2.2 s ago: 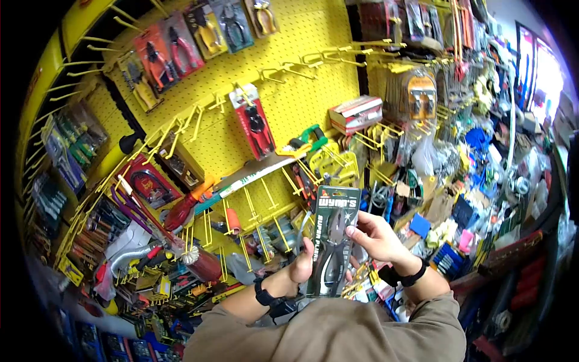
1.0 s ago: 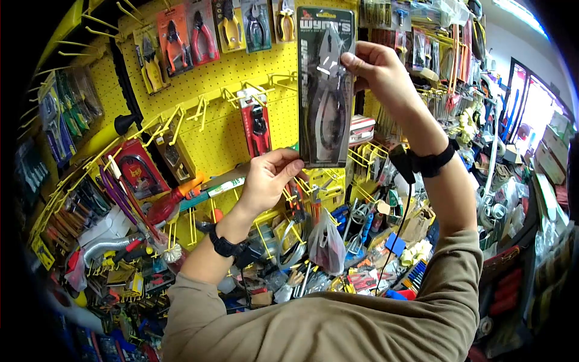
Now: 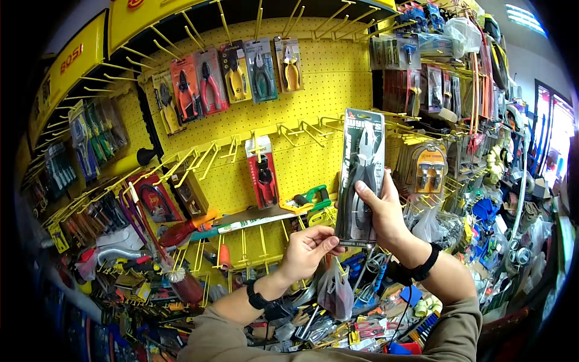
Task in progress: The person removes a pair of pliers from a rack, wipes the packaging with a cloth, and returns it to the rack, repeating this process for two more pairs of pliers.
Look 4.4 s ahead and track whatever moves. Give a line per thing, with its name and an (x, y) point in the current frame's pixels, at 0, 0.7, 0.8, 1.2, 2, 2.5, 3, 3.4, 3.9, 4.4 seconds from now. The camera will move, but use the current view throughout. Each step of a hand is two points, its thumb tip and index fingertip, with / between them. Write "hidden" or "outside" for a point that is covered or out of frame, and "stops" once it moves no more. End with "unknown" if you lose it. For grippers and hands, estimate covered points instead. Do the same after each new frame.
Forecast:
black pliers in dark green Wynn's package: (361, 177) (284, 79) (282, 78) (277, 80) (279, 86) (270, 88) (285, 67) (361, 55) (353, 58) (352, 57)
left hand: (333, 237)/(335, 229) (260, 165)/(250, 144) (263, 166)/(251, 145) (264, 160)/(254, 146) stops
right hand: (361, 176)/(364, 164) (277, 82)/(285, 70) (274, 83)/(283, 71) (270, 87)/(280, 73) (273, 87)/(277, 80) (264, 92)/(271, 82) (280, 74)/(290, 61) (358, 50)/(360, 48) (354, 53)/(353, 51) (353, 51)/(365, 38)

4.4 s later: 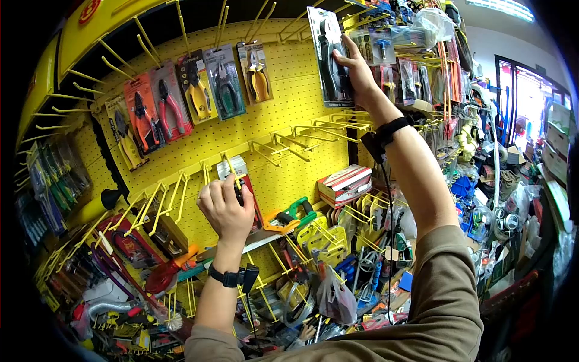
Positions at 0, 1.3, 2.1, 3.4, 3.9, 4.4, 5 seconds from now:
black pliers in dark green Wynn's package: (331, 57) (335, 58) (350, 42) (293, 70) (285, 77) hidden hidden
left hand: (242, 186)/(231, 175) (319, 147)/(305, 148) (318, 148)/(306, 149) (306, 154)/(309, 152) (315, 149)/(306, 149) (400, 245)/(395, 230) (371, 336)/(367, 334)
right hand: (334, 50)/(342, 34) (349, 40)/(343, 37) (346, 22)/(346, 38) (293, 73)/(302, 54) (374, 204)/(365, 171) (419, 322)/(417, 313) (413, 349)/(417, 348)

